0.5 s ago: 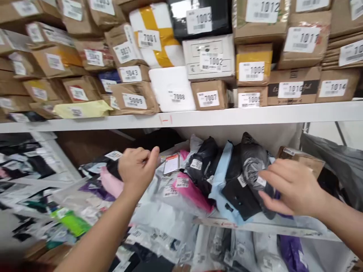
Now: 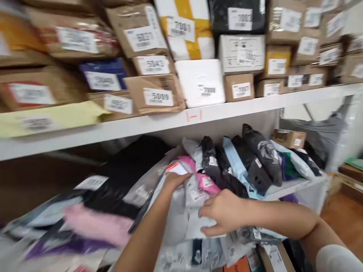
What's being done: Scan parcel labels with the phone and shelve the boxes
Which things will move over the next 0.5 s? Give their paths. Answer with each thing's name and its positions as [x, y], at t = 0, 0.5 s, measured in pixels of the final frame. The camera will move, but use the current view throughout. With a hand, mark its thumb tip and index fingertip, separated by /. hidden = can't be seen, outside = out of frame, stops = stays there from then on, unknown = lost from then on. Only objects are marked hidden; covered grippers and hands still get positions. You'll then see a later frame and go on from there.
smartphone: [176, 169] [244, 163]
right hand: [201, 233]/[205, 217] [262, 170]/[252, 154]

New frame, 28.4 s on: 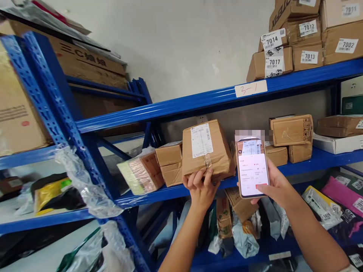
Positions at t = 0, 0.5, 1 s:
smartphone: [252, 168] [264, 172] [294, 168]
brown cardboard box with white shipping label: [205, 151] [214, 111] [227, 50]
right hand: [254, 187]/[251, 155] [269, 188]/[261, 160] [308, 186]/[284, 156]

